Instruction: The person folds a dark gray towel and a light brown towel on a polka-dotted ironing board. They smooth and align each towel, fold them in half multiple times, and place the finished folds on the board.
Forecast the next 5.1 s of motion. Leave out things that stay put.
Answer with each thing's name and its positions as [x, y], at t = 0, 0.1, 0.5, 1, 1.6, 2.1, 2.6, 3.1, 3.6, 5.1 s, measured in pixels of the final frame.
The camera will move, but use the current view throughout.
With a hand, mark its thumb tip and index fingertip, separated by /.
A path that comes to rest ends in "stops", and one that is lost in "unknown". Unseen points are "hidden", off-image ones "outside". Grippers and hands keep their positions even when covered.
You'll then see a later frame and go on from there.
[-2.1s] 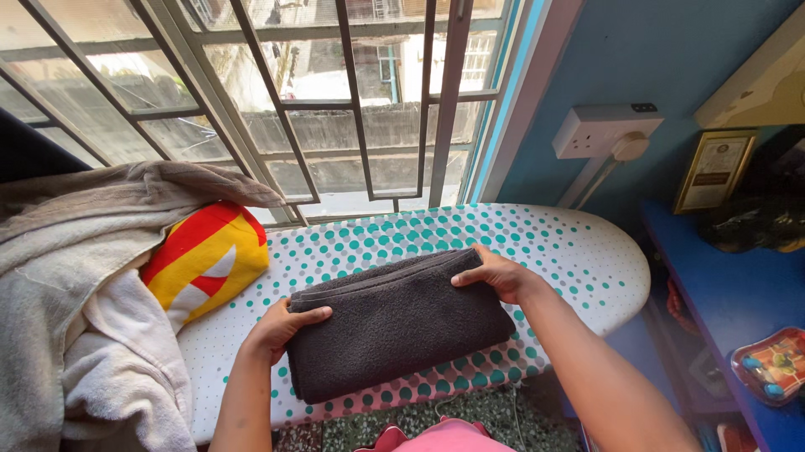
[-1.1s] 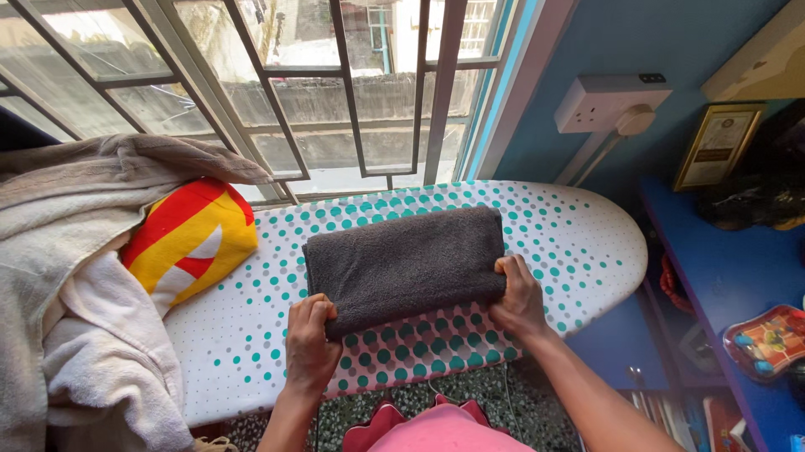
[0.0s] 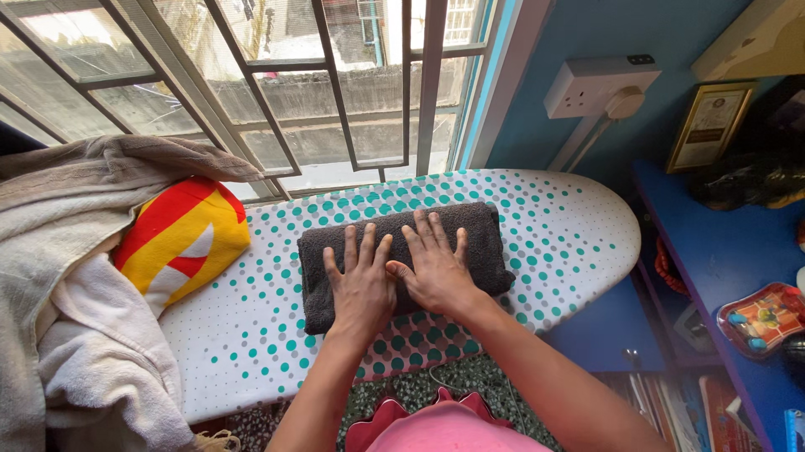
dark gray towel: [402, 264] [402, 264] [402, 264] [399, 270] [439, 258] [489, 251] [494, 253] [549, 248] [556, 241] [556, 241]
left hand: [390, 273]/[384, 236] [389, 273]/[384, 235] [384, 262]/[346, 227] [349, 264]/[290, 262] [373, 271]/[349, 299] [447, 296]/[469, 301] [458, 306]/[473, 319] [423, 291]/[421, 294] [432, 298]/[399, 270] [408, 322]/[371, 288]
right hand: [391, 263]/[410, 226] [390, 266]/[407, 230] [398, 249]/[436, 212] [457, 238]/[499, 215] [505, 260]/[523, 264] [532, 260]/[489, 262] [514, 273]/[492, 272] [587, 244]/[576, 234] [525, 231]/[569, 183] [517, 219]/[537, 193]

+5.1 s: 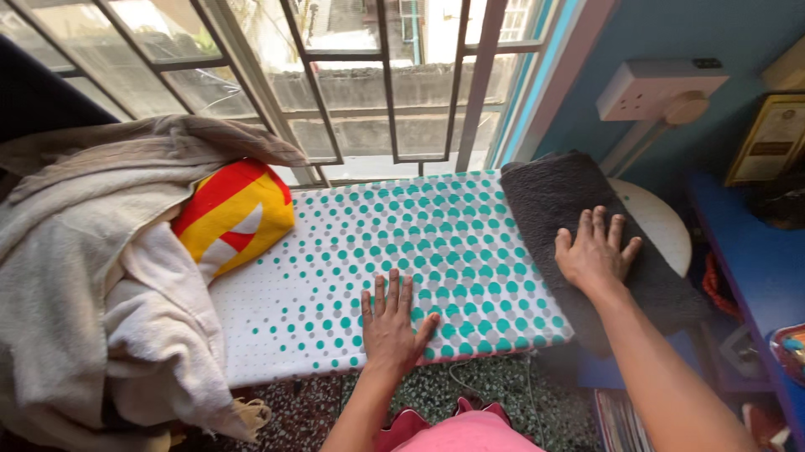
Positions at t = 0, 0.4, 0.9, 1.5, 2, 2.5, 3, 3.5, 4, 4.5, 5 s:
light brown striped towel: [163, 142] [163, 142] [163, 142] [163, 142] [163, 142] [163, 142] [163, 142] [163, 142] [138, 123] [83, 134] [26, 178]
large cream towel: [65, 270] [65, 270] [65, 270] [65, 270] [65, 270] [65, 270] [65, 270] [65, 270] [25, 241] outside outside
left hand: [435, 316]/[404, 276] [352, 310]/[315, 283] [308, 304]/[269, 285] [256, 309]/[243, 307] [266, 283]/[251, 293] [293, 299]/[281, 286] [186, 233]/[121, 203] [163, 163]/[133, 143] [145, 156]/[140, 154] [189, 179]/[187, 170] [271, 244]/[274, 234]
right hand: [562, 233]/[587, 210] [500, 276]/[518, 246] [487, 284]/[510, 252] [484, 284]/[507, 252] [483, 283]/[506, 252] [486, 284]/[509, 252] [488, 282]/[513, 257] [483, 295]/[508, 271] [423, 306]/[428, 275] [420, 305]/[425, 273] [309, 279]/[352, 201]

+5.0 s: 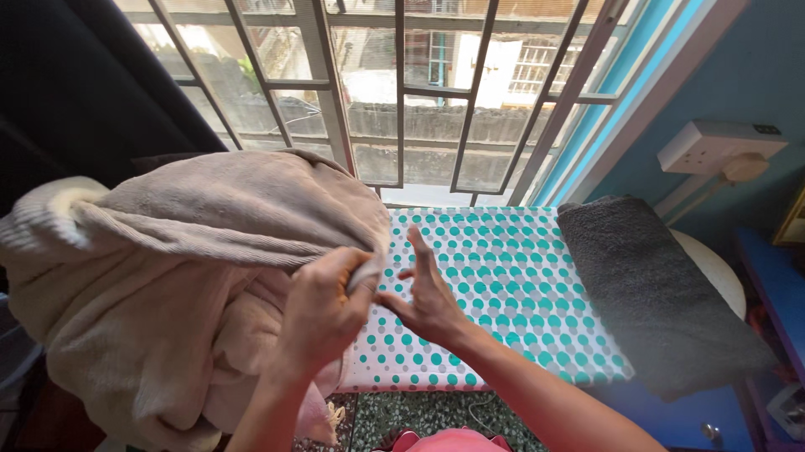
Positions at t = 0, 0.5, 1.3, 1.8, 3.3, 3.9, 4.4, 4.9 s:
light brown striped towel: [252, 211] [340, 175] [606, 138] [508, 250] [477, 231] [486, 5] [487, 216] [469, 289]
large cream towel: [126, 314] [133, 326] [187, 263] [162, 274] [210, 237] stops
left hand: [374, 268]/[372, 259] [228, 264]/[265, 259] [297, 231]/[274, 243] [374, 258]/[343, 244] [364, 223]/[355, 208] outside [291, 178]/[313, 183] [346, 343]/[363, 354]
right hand: [378, 302]/[415, 231] [445, 132]/[424, 124] [766, 13]/[720, 7] [538, 224]/[520, 220] [643, 165]/[612, 166] outside [777, 168]/[743, 154] [628, 333]/[605, 340]

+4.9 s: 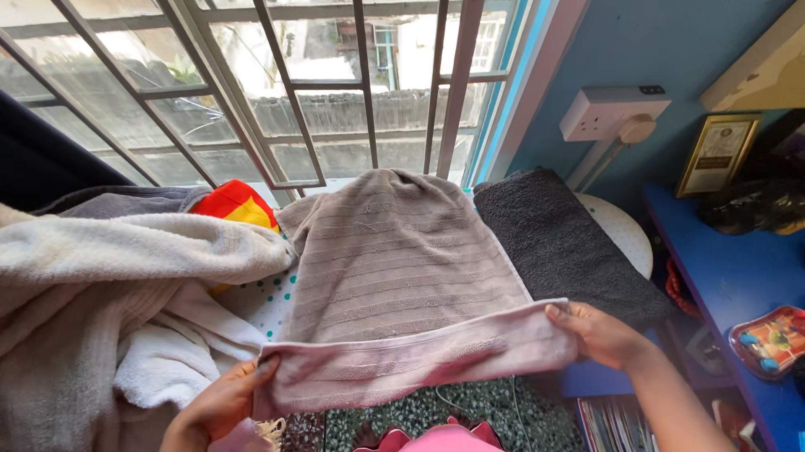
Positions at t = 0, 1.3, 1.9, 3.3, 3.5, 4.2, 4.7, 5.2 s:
dark gray towel: [560, 249] [560, 249] [565, 256] [586, 263] [613, 289] stops
light brown striped towel: [396, 286] [374, 239] [375, 246] [375, 246] [372, 248] [384, 226] [398, 235] [381, 153]
large cream towel: [88, 289] [88, 289] [90, 292] [62, 319] stops
left hand: [271, 362]/[293, 370] [221, 188]/[187, 171] [237, 277]/[209, 253] [323, 321]/[270, 306] [315, 320]/[267, 314] [215, 264]/[213, 269] [208, 216]/[222, 222] [151, 117]/[177, 122]
right hand: [548, 310]/[529, 320] [522, 137]/[540, 119] [502, 277]/[495, 259] [498, 269]/[501, 241] [473, 265]/[479, 239] [549, 176]/[545, 176] [596, 112]/[579, 114] [569, 80]/[555, 78]

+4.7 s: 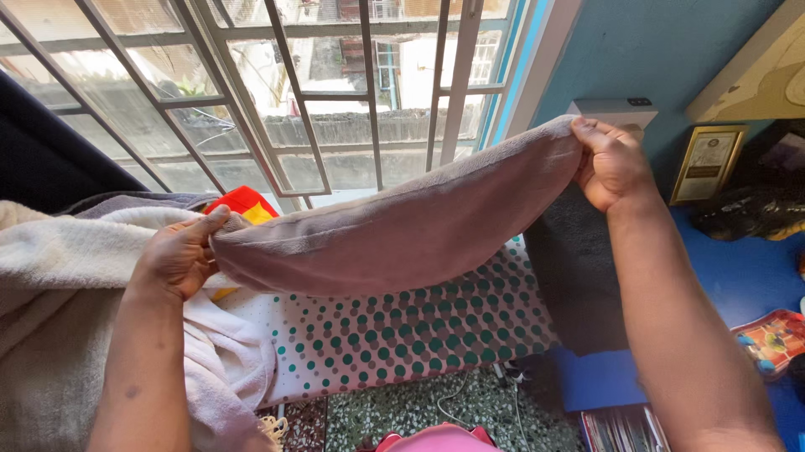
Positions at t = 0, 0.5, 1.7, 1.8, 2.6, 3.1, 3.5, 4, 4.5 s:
light brown striped towel: [396, 232] [382, 154] [367, 131] [367, 142] [369, 141] [390, 182] [388, 185] [383, 160] [395, 220]
left hand: [219, 209]/[232, 216] [173, 115]/[196, 121] [127, 52]/[101, 57] [115, 60]/[82, 63] [147, 86]/[150, 77] [173, 109]/[176, 108] [172, 118]/[175, 103] [157, 127]/[162, 109] [121, 150]/[131, 138]
right hand: [580, 117]/[566, 119] [554, 87]/[542, 86] [619, 20]/[604, 24] [611, 22]/[602, 30] [593, 47]/[585, 33] [602, 52]/[604, 44] [611, 75]/[604, 51] [603, 81]/[600, 67] [670, 94]/[650, 85]

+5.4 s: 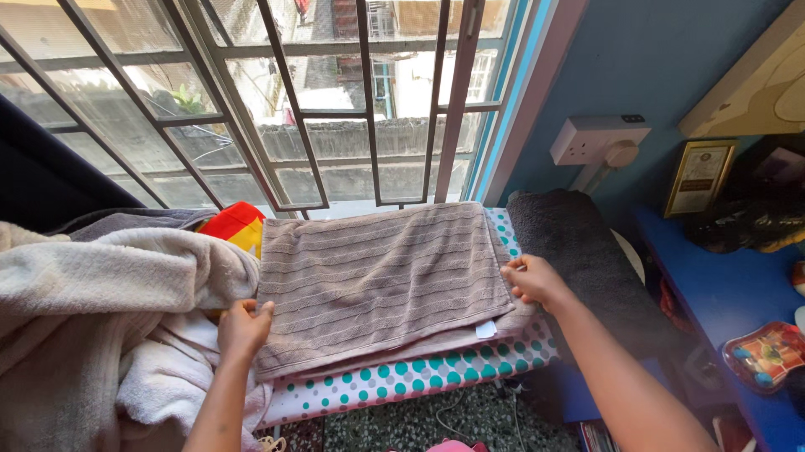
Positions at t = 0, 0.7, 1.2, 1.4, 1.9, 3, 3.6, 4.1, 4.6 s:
light brown striped towel: [384, 286] [386, 285] [381, 290] [379, 289] [386, 287] [382, 293] [387, 289] [387, 303] [385, 309]
left hand: [274, 306]/[251, 305] [279, 340]/[276, 347] [272, 355]/[265, 366] [265, 347]/[257, 368] [274, 357]/[274, 364] [286, 389]/[262, 375] [278, 378]/[273, 398] [283, 383]/[262, 401] [263, 387]/[237, 417]
right hand: [502, 272]/[508, 269] [505, 306]/[510, 313] [506, 328]/[522, 324] [511, 314]/[522, 316] [530, 313]/[529, 312] [514, 333]/[514, 333] [542, 322]/[544, 327] [530, 343]/[546, 334] [495, 283]/[515, 273]

